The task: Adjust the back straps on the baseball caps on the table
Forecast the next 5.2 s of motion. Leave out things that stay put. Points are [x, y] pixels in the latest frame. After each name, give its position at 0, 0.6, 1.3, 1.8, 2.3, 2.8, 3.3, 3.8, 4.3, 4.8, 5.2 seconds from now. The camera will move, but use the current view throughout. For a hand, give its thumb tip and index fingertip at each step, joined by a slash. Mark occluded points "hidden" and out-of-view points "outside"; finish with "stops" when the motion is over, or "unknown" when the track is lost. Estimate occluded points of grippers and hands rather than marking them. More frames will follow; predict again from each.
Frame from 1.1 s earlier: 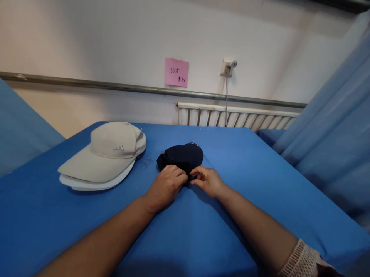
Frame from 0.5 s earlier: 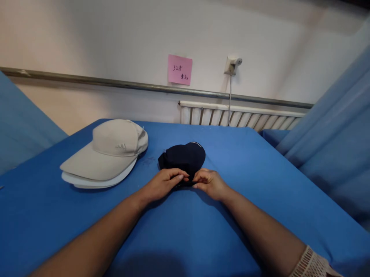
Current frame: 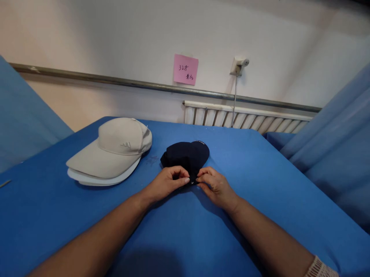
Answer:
left hand: [191, 180]/[189, 180] [190, 177]/[188, 176] [187, 178]/[190, 181] [188, 179]/[191, 182] [187, 179]/[190, 182] [188, 181]/[190, 183] [190, 182]/[194, 171] [188, 178]/[192, 176] [190, 181]/[193, 179] [190, 184]/[194, 181] [193, 178]/[190, 176]
right hand: [201, 184]/[196, 184] [201, 182]/[196, 181] [200, 182]/[195, 182] [199, 183]/[194, 183] [199, 182]/[194, 181] [198, 183]/[192, 182] [198, 179]/[195, 177] [197, 178]/[192, 175] [196, 179]/[195, 182] [195, 180]/[194, 183] [197, 177]/[198, 176]

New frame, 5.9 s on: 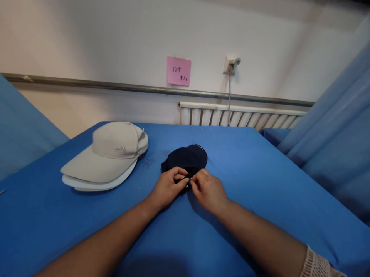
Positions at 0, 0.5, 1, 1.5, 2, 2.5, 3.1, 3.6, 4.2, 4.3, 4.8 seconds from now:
left hand: [190, 179]/[188, 176] [187, 176]/[185, 173] [189, 179]/[188, 173] [185, 175]/[183, 172] [184, 178]/[185, 178] [185, 177]/[183, 179] [185, 180]/[182, 183] [186, 176]/[184, 182] [187, 174]/[184, 181] [186, 174]/[184, 180] [186, 189]/[191, 185]
right hand: [193, 181]/[193, 184] [196, 179]/[197, 181] [197, 178]/[198, 181] [194, 179]/[193, 176] [195, 178]/[193, 178] [193, 180]/[191, 177] [196, 178]/[192, 178] [194, 181]/[190, 179] [205, 182]/[197, 178] [204, 179]/[197, 175] [200, 183]/[197, 181]

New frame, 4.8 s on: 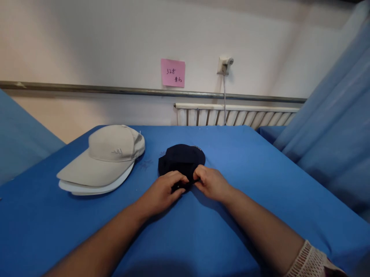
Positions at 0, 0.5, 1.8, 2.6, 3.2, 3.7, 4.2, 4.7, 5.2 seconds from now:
dark navy baseball cap: [182, 162] [183, 158] [188, 162] [190, 167] [188, 171] stops
left hand: [183, 189]/[189, 185] [178, 179]/[178, 181] [175, 168]/[169, 163] [173, 168]/[171, 170] [172, 170]/[169, 174] [178, 185]/[172, 189] [184, 183]/[177, 173] [185, 174]/[184, 175] [184, 178]/[183, 166]
right hand: [198, 183]/[194, 181] [202, 174]/[204, 178] [209, 175]/[207, 174] [202, 174]/[204, 176] [196, 175]/[204, 176] [197, 175]/[200, 181] [197, 173]/[198, 179] [194, 175]/[194, 181] [195, 174]/[194, 179]

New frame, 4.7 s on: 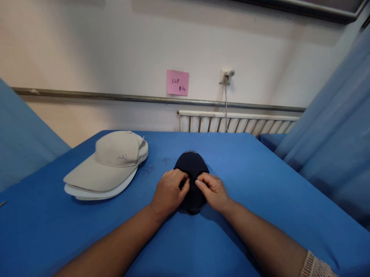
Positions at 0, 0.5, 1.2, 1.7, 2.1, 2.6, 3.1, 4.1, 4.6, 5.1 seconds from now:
left hand: [188, 180]/[188, 182] [188, 184]/[187, 172] [178, 176]/[176, 175] [186, 179]/[185, 179] [176, 176]/[174, 175] [179, 188]/[177, 184] [187, 196]/[182, 198] stops
right hand: [198, 182]/[198, 188] [199, 181]/[197, 185] [200, 178]/[198, 177] [197, 186]/[198, 188] [204, 180]/[208, 183] [203, 178]/[205, 184] [196, 186]/[198, 184] [196, 184]/[198, 194] [188, 194]/[194, 192] [192, 192]/[198, 193]

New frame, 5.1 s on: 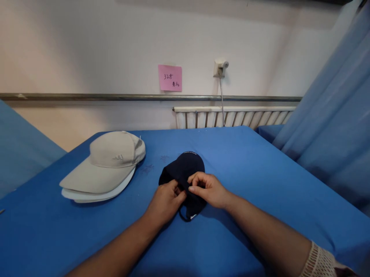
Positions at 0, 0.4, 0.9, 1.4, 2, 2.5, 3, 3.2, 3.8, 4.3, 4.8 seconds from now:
dark navy baseball cap: [184, 182] [185, 183] [186, 192] [185, 194] [185, 196] [186, 196] [185, 196] [183, 194] [181, 190] [181, 189] [184, 187]
left hand: [186, 191]/[183, 194] [187, 193]/[180, 198] [171, 195]/[158, 200] [161, 193]/[165, 183] [159, 174]/[157, 180] [168, 201]/[173, 186] [161, 185]/[163, 186] [161, 182]/[162, 183] [160, 175]/[161, 179] [163, 176]/[163, 181] [165, 177]/[165, 182]
right hand: [189, 189]/[196, 189] [191, 185]/[196, 182] [196, 179]/[197, 176] [200, 177]/[195, 172] [202, 174]/[198, 174] [202, 175]/[198, 174] [204, 173]/[199, 172] [204, 173]/[199, 173] [197, 190]/[198, 186] [199, 192]/[197, 194] [208, 183]/[209, 184]

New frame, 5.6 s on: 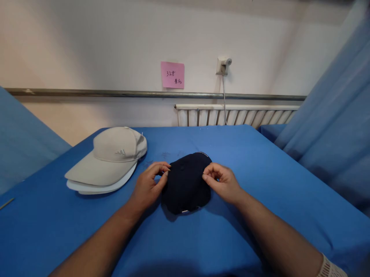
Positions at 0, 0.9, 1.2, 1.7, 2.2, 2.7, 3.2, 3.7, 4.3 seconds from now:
dark navy baseball cap: [187, 183] [188, 185] [190, 187] [191, 187] [190, 185] [191, 186] [179, 190] [183, 187] [173, 189]
left hand: [167, 173]/[169, 175] [168, 173]/[167, 171] [168, 187]/[168, 179] [172, 189]/[173, 175] [168, 179]/[167, 170] [170, 184]/[168, 179] [159, 169]/[156, 164] [171, 183]/[177, 181] [157, 177]/[161, 178]
right hand: [205, 178]/[205, 180] [208, 177]/[209, 180] [208, 178]/[209, 182] [208, 179]/[208, 182] [208, 178]/[209, 181] [210, 176]/[210, 179] [204, 187]/[204, 191] [213, 161]/[214, 158] [205, 166]/[205, 161]

